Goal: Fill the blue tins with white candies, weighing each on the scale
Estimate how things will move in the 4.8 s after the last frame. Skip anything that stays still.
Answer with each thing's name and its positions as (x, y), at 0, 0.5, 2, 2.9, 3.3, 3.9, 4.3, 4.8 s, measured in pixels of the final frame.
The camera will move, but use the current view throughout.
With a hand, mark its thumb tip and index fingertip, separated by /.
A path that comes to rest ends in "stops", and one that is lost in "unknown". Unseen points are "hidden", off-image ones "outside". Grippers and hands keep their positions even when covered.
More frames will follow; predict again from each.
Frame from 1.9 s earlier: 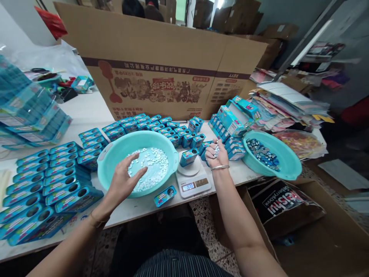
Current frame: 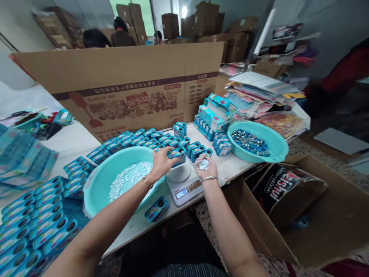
blue candy tin: (177, 156) (175, 164) (214, 159) (206, 159) stops
blue candy tin: (157, 209) (157, 209) hidden hidden (179, 158) (174, 165) (174, 163) (177, 159)
handful of white candies: (204, 164) (211, 164) (253, 172) (237, 176) (237, 175) (215, 163) (195, 150) (183, 148)
left hand: (179, 157)/(176, 150) (169, 158)/(148, 137) (215, 165)/(218, 161) (167, 198)/(179, 184) (183, 166)/(183, 145) (155, 172)/(141, 153) (178, 169)/(171, 152) (182, 162)/(181, 154)
right hand: (204, 155)/(205, 155) (211, 153)/(211, 154) (256, 160)/(255, 161) (238, 164)/(237, 166) (237, 163)/(237, 164) (214, 151)/(214, 153) (197, 138)/(194, 143) (187, 134)/(183, 140)

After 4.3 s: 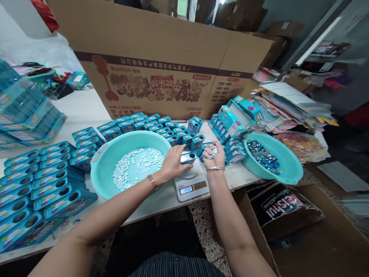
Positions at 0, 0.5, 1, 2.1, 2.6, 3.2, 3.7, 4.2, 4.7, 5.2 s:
blue candy tin: (187, 158) (190, 156) (187, 159) (188, 158) (189, 158) (204, 166) (212, 166) (189, 159) (186, 161) (186, 161)
handful of white candies: (213, 152) (201, 146) (215, 151) hidden (219, 160) (209, 170) (217, 173) (222, 177) (224, 177) (221, 175)
left hand: (190, 166)/(186, 146) (195, 159)/(195, 151) (191, 162)/(187, 144) (188, 163)/(186, 148) (190, 165)/(188, 152) (196, 166)/(200, 165) (203, 171)/(207, 167) (192, 163)/(189, 153) (189, 164)/(178, 136) (186, 164)/(178, 140)
right hand: (218, 139)/(214, 143) (210, 132)/(202, 138) (219, 139)/(217, 142) (194, 145)/(194, 150) (218, 149)/(218, 152) (216, 161)/(215, 161) (222, 164)/(222, 166) (226, 169)/(227, 169) (228, 170)/(231, 169) (225, 168)/(226, 168)

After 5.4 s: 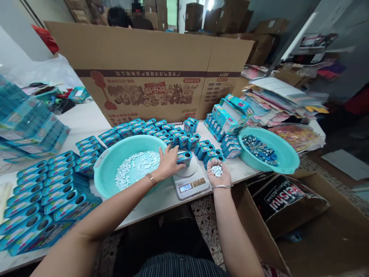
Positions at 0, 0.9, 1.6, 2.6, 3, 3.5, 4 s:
blue candy tin: (184, 158) (184, 158) (222, 163) (219, 167) stops
blue candy tin: (192, 125) (192, 125) (192, 125) (199, 116) (192, 147) (188, 158) (184, 159)
blue candy tin: (189, 128) (189, 128) (189, 128) (196, 120) (190, 154) (186, 166) (167, 196)
handful of white candies: (217, 171) (218, 171) (251, 184) (261, 189) (255, 188) (254, 190) (237, 176)
left hand: (184, 165)/(180, 146) (186, 164)/(182, 146) (222, 172)/(228, 159) (198, 123)/(199, 110) (190, 159)/(191, 141) (184, 171)/(190, 155) (168, 200)/(176, 183)
right hand: (220, 163)/(221, 163) (222, 165)/(223, 164) (257, 180)/(260, 178) (263, 187)/(266, 182) (259, 184)/(264, 180) (258, 185)/(262, 182) (238, 167)/(241, 168)

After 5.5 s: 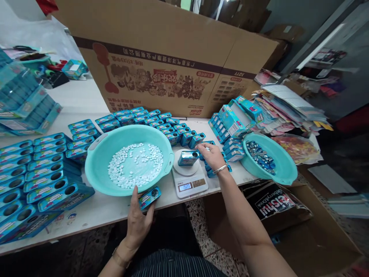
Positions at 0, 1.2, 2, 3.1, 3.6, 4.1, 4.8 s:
blue candy tin: (188, 158) (188, 158) (191, 157) (183, 160) (192, 158) (193, 157) (213, 135)
handful of white candies: hidden hidden hidden (245, 195) (244, 196) (248, 201) (256, 203)
left hand: (154, 201)/(134, 187) (187, 178)/(182, 157) (190, 163)/(190, 145) (193, 152)/(190, 154) (195, 150)/(192, 154) (192, 160)/(199, 146) (216, 139)/(216, 127)
right hand: (197, 146)/(196, 150) (203, 150)/(199, 152) (209, 146)/(204, 148) (245, 183)/(241, 183) (244, 183)/(241, 183) (250, 188)/(247, 188) (257, 190)/(256, 190)

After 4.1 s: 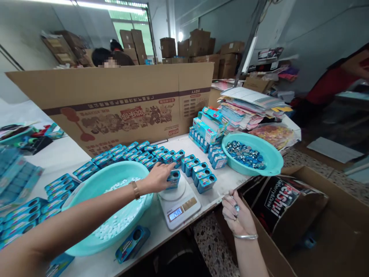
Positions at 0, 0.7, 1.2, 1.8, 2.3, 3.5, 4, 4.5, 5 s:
blue candy tin: (173, 178) (192, 148) stops
blue candy tin: (133, 244) (133, 244) (139, 238) (165, 201) (168, 181) (172, 178) (175, 175) (173, 177) (173, 178)
handful of white candies: (236, 209) (248, 207) (231, 208) (221, 206) (207, 181) (183, 165) (179, 164) (191, 161) (190, 162)
left hand: (172, 181)/(176, 165) (194, 152)/(192, 140) (136, 268)/(134, 232) (163, 208)/(154, 183) (167, 185)/(145, 162) (177, 183)/(170, 165) (178, 178)/(178, 170) (178, 181)/(170, 166) (176, 183)/(168, 167)
right hand: (234, 193)/(232, 193) (245, 191)/(244, 192) (226, 192)/(228, 192) (216, 193)/(218, 192) (205, 167)/(206, 170) (184, 149)/(182, 155) (179, 149)/(178, 156) (191, 148)/(190, 153) (189, 148)/(188, 154)

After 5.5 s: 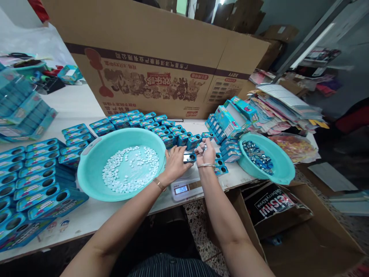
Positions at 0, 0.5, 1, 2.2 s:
handful of white candies: (204, 148) (236, 170) (240, 183) (220, 174)
left hand: (191, 163)/(187, 148) (189, 164)/(190, 152) (190, 157)/(189, 157) (195, 118)/(191, 105)
right hand: (208, 135)/(204, 140) (238, 156)/(239, 160) (242, 170)/(241, 174) (222, 164)/(220, 168)

